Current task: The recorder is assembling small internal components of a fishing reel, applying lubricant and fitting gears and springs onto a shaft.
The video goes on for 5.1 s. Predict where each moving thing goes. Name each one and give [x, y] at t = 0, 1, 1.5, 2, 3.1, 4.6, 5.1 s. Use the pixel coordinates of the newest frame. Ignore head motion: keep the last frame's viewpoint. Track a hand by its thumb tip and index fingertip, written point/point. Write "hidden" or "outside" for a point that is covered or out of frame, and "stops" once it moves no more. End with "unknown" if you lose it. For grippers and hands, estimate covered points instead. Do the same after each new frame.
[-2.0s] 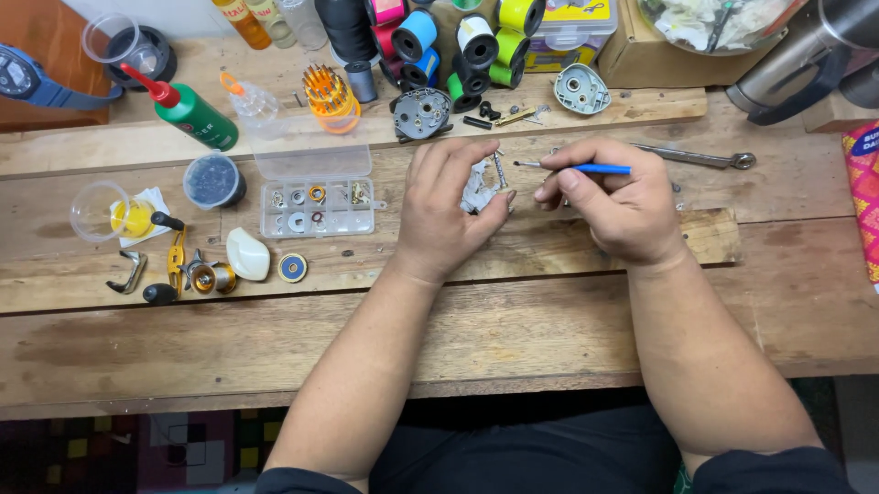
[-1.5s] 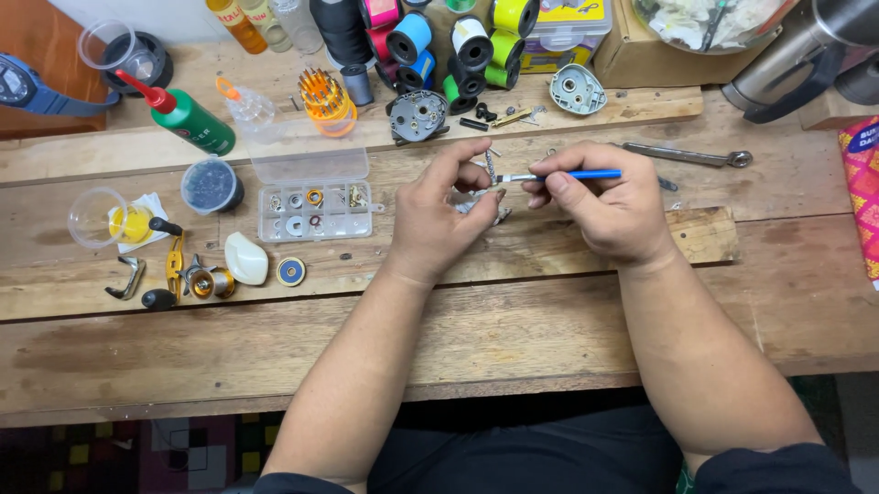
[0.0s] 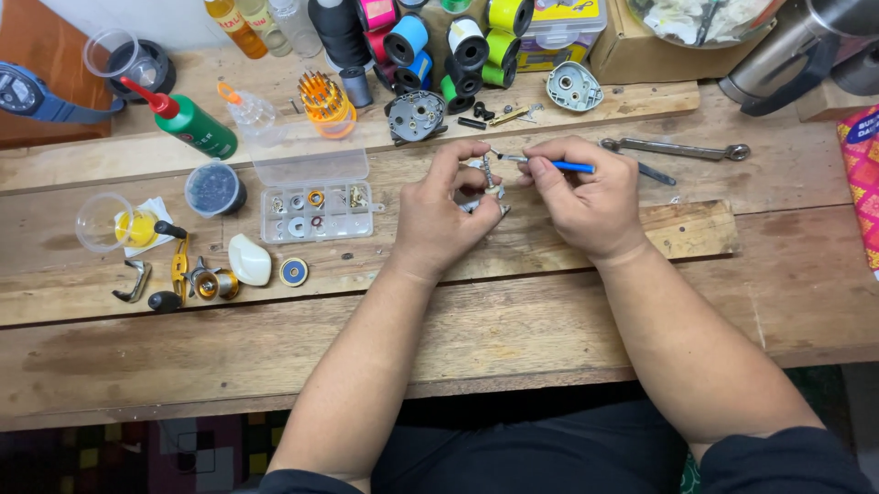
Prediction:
silver grooved reel shaft with gear: [489, 174] [493, 169] [497, 167] [491, 167] [514, 175] [501, 168] [498, 168]
left hand: [487, 197]/[486, 150] [494, 191]/[492, 144] [494, 193]/[496, 144] [488, 194]/[491, 146] [515, 200]/[512, 147] [498, 192]/[503, 144] [497, 192]/[500, 146]
right hand: [534, 154]/[526, 155] [527, 168]/[524, 156] [524, 164]/[524, 156] [520, 165]/[517, 160] [543, 167]/[541, 158] [541, 151]/[534, 142] [536, 152]/[529, 144]

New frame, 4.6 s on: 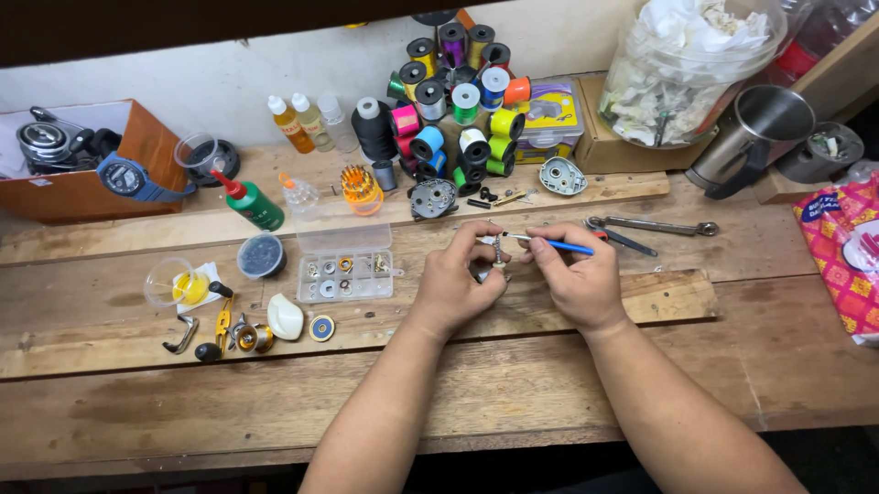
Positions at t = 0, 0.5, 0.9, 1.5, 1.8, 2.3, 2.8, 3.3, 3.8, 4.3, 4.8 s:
small blue-handled brush: [549, 243] [548, 241] [537, 248] [545, 246] [546, 245] [536, 255] [545, 245] [548, 242] [547, 244] [539, 247] [538, 246]
right hand: [531, 238]/[524, 230] [526, 238]/[520, 231] [519, 242]/[515, 238] [525, 239]/[521, 237] [527, 241]/[521, 238] [518, 251]/[514, 250] [526, 243]/[521, 240] stops

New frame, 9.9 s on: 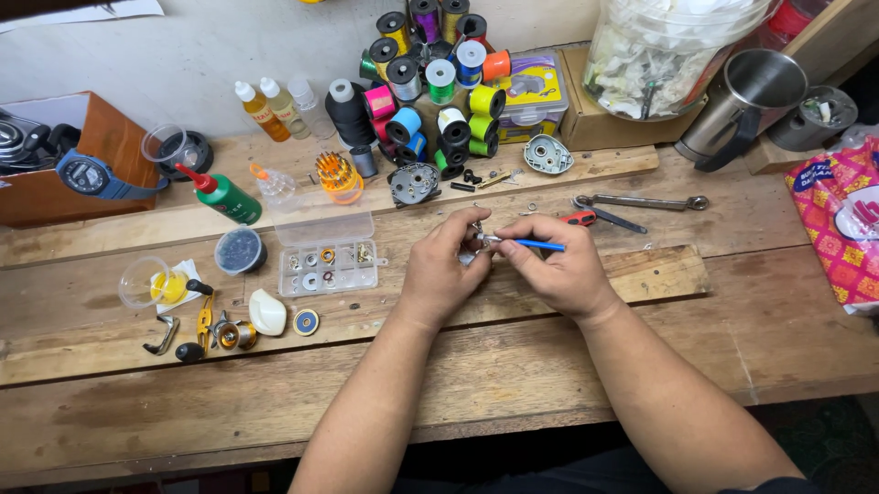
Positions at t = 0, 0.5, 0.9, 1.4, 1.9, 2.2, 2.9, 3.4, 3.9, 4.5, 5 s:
small blue-handled brush: [525, 243] [535, 227] [528, 235] [534, 229] [524, 239] [521, 247] [527, 233] [537, 225] [532, 228] [536, 227] [553, 216]
silver grooved reel shaft with gear: [482, 236] [485, 234] [486, 235] [486, 238] [485, 239] [484, 239] [482, 238] [485, 236] [498, 246] [500, 236] [485, 223]
left hand: [489, 250]/[487, 212] [489, 253]/[486, 212] [485, 252]/[489, 215] [485, 256]/[489, 219] [483, 258]/[488, 220] [483, 258]/[489, 220] [482, 259]/[488, 221] [485, 257]/[487, 217] [498, 262]/[510, 223] [495, 250]/[498, 227] [479, 236]/[476, 223]
right hand: [504, 235]/[498, 231] [516, 221]/[514, 215] [508, 226]/[506, 224] [516, 221]/[512, 221] [508, 227]/[504, 227] [503, 236]/[498, 237] [511, 228]/[509, 228] [522, 217]/[514, 213] [510, 227]/[502, 231] [514, 224]/[509, 235] [537, 217]/[524, 211]

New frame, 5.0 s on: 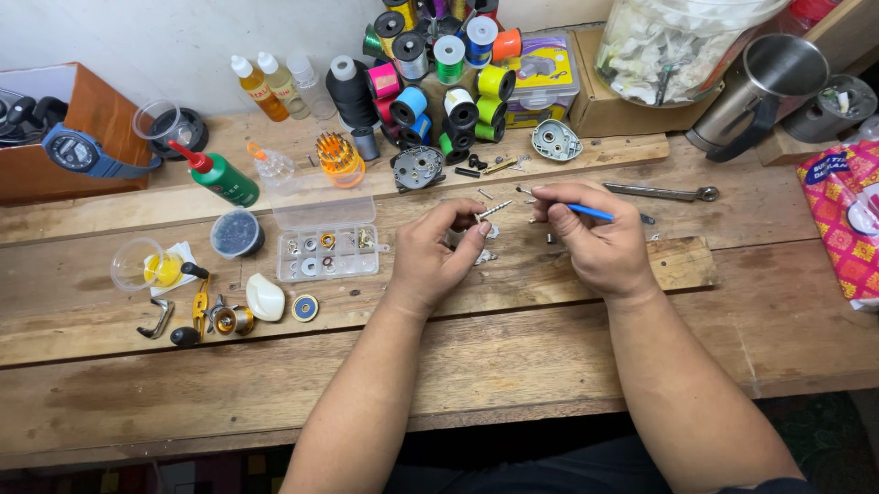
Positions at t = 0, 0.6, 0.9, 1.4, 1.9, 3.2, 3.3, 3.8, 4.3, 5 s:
small blue-handled brush: [566, 204] [557, 215] [554, 218] [549, 224] [547, 227] [549, 230] [551, 229] [542, 231] [544, 232] [562, 224]
silver grooved reel shaft with gear: [493, 210] [496, 221] [497, 226] [498, 226] stops
left hand: [486, 224]/[484, 210] [489, 232]/[492, 228] [489, 233]/[490, 235] [488, 233]/[483, 240] [495, 235]/[483, 247] [496, 237]/[482, 248] [497, 237]/[483, 248] [499, 240]/[484, 249] [497, 242]/[486, 248] [496, 244]/[492, 239]
right hand: [549, 205]/[535, 198] [536, 210]/[532, 208] [534, 210]/[529, 212] [531, 218]/[526, 221] [524, 221]/[521, 227] [527, 220]/[524, 233] [530, 219]/[527, 232] [522, 221]/[521, 233] [523, 222]/[523, 235] [536, 215]/[534, 228]

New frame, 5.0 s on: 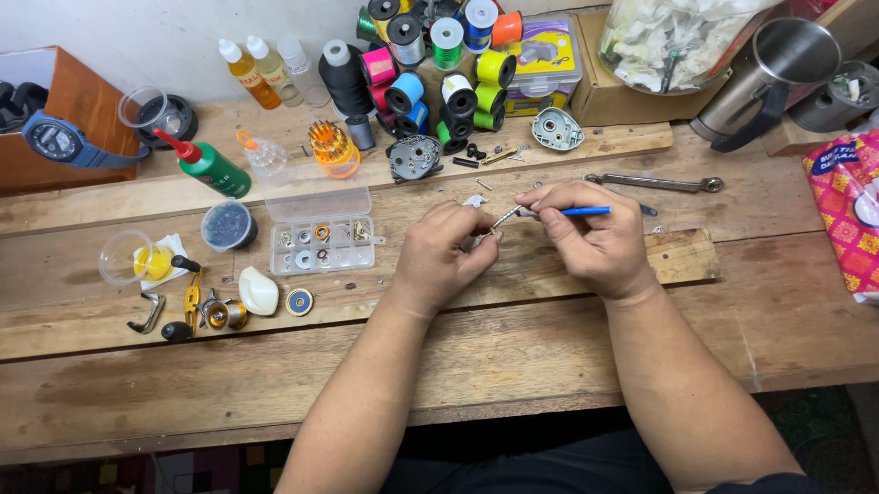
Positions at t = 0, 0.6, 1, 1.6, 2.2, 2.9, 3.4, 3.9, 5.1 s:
small blue-handled brush: [564, 211] [564, 215] [556, 217] [559, 218] [569, 205] [555, 220] [546, 224] [543, 227] [547, 220]
right hand: [538, 202]/[535, 216] [537, 204]/[535, 217] [531, 207]/[526, 214] [535, 208]/[534, 218] [547, 197]/[537, 196] [530, 220]/[526, 223] [519, 224]/[516, 226] [516, 224]/[516, 229] [519, 218]/[521, 221]

